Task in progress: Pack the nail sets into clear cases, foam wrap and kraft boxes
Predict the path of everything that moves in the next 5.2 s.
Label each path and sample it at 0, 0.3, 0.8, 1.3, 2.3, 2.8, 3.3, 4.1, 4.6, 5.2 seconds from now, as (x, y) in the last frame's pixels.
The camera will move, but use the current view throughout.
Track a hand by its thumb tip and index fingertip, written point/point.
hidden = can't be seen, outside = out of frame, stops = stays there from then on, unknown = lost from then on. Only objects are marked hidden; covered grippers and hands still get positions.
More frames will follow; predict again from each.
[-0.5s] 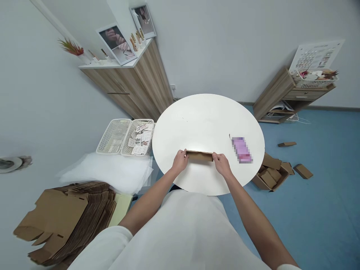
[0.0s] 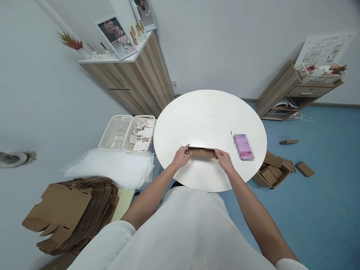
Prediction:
small kraft cardboard box: (201, 153) (202, 153) (202, 152) (200, 157) (197, 168) (209, 170) (268, 186) (293, 174) hidden hidden
left hand: (191, 153)/(190, 145) (187, 148)/(190, 147) (189, 153)/(189, 147) (188, 164)/(188, 158) (187, 169)/(185, 162) (200, 166)/(197, 160) (267, 174)/(255, 170) (263, 169)/(257, 162) (205, 171)/(203, 163) (152, 183)/(151, 178)
right hand: (216, 150)/(214, 157) (216, 151)/(214, 149) (214, 155)/(214, 149) (211, 166)/(212, 162) (206, 171)/(210, 166) (220, 171)/(223, 164) (287, 190)/(284, 187) (296, 183)/(298, 176) (235, 166)/(233, 161) (171, 173)/(172, 170)

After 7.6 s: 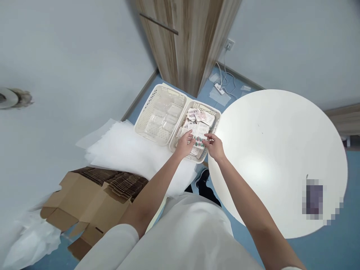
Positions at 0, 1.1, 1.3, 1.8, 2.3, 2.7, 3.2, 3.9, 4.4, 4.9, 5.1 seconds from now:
white card of green press-on nails: (199, 142) (261, 197) (262, 201) (258, 205) (263, 206) (262, 206) (258, 196) (236, 172) (271, 204) (286, 215) (286, 214)
left hand: (195, 140)/(192, 131) (264, 207)/(259, 203) (266, 207)/(261, 202) (267, 208)/(264, 205) (265, 227)/(268, 202) (262, 221)/(267, 203) (258, 210)/(261, 192) (234, 178)/(238, 165) (266, 205)/(278, 198) (282, 214)/(291, 208) (282, 214)/(290, 207)
right hand: (203, 141)/(204, 136) (282, 217)/(276, 206) (279, 224)/(273, 210) (273, 229)/(278, 207) (274, 229)/(277, 207) (272, 228)/(276, 207) (266, 214)/(271, 196) (239, 183)/(245, 171) (273, 214)/(280, 207) (284, 223)/(290, 216) (284, 222)/(289, 215)

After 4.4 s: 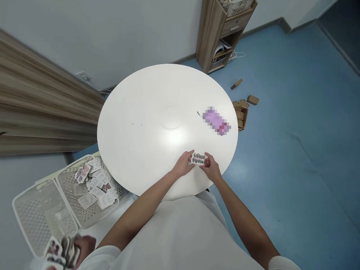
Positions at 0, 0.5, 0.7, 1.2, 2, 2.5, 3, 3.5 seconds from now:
white card of green press-on nails: (198, 159) (218, 149) (217, 149) (206, 148) (150, 182) (142, 185) (135, 179) (135, 177)
left hand: (194, 166)/(195, 152) (212, 154)/(214, 143) (213, 154)/(213, 143) (203, 155)/(201, 144) (153, 191)/(142, 180) (145, 196)/(135, 186) (141, 191)/(131, 180) (144, 199)/(133, 189)
right hand: (202, 166)/(205, 153) (220, 157)/(222, 146) (219, 156)/(221, 146) (210, 155)/(210, 142) (158, 184)/(151, 172) (148, 190)/(148, 175) (143, 186)/(144, 170) (151, 193)/(148, 176)

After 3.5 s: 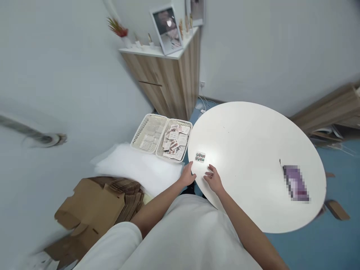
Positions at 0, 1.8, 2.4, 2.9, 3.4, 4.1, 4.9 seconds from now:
clear hinged plastic case: hidden hidden (151, 148) (150, 144) (203, 175) (237, 191) (239, 195)
left hand: (194, 175)/(192, 162) (146, 145)/(145, 140) (147, 147)/(146, 143) (144, 140)/(144, 138) (196, 171)/(197, 165) (234, 197)/(229, 191) (234, 208)/(238, 184)
right hand: (205, 176)/(209, 164) (147, 148)/(150, 144) (148, 150)/(149, 147) (153, 142)/(156, 137) (208, 171)/(206, 167) (249, 194)/(246, 182) (247, 208)/(248, 198)

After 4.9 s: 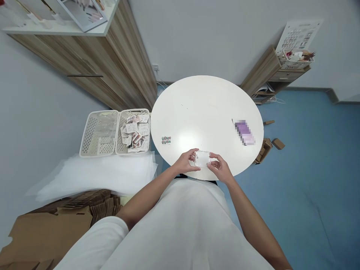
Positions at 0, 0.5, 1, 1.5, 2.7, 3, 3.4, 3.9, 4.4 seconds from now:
clear hinged plastic case: (202, 159) (216, 156) (223, 154) (216, 157) (210, 159) (211, 158) (210, 158) (209, 150) (209, 150)
left hand: (200, 171)/(200, 150) (217, 168)/(210, 146) (226, 164)/(216, 145) (218, 169)/(212, 148) (208, 172)/(204, 153) (209, 170)/(205, 153) (208, 166)/(205, 156) (205, 168)/(201, 158) (209, 164)/(206, 155)
right hand: (208, 166)/(209, 158) (220, 166)/(219, 154) (227, 162)/(224, 151) (221, 166)/(219, 155) (218, 159)/(214, 151) (219, 163)/(215, 152) (217, 160)/(214, 154) (217, 165)/(219, 157) (216, 161)/(215, 154)

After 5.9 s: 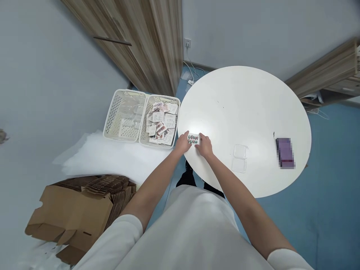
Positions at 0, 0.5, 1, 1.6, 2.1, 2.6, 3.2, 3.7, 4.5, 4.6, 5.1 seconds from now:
white card of green press-on nails: (193, 140) (194, 141) (226, 164) (240, 167) (239, 165) (238, 168) (252, 176) (257, 179) (252, 176) (252, 176) (243, 175)
clear hinged plastic case: (239, 161) (239, 161) (239, 161) (239, 161) (238, 162) (237, 164) (250, 171) (255, 175) (250, 174) (250, 174) (242, 174)
left hand: (191, 145)/(188, 132) (191, 147)/(191, 135) (220, 169)/(222, 154) (236, 173)/(236, 159) (233, 171)/(234, 157) (233, 169)/(233, 165) (245, 177)/(239, 168) (247, 180)/(243, 170) (242, 175)/(239, 169) (242, 175)/(239, 168) (242, 181)/(236, 175)
right hand: (197, 145)/(200, 134) (198, 147)/(199, 137) (228, 171)/(231, 157) (242, 173)/(243, 161) (241, 172)/(242, 159) (244, 173)/(243, 162) (263, 169)/(253, 164) (267, 172)/(261, 166) (260, 181)/(255, 169) (260, 181)/(256, 169) (253, 180)/(248, 168)

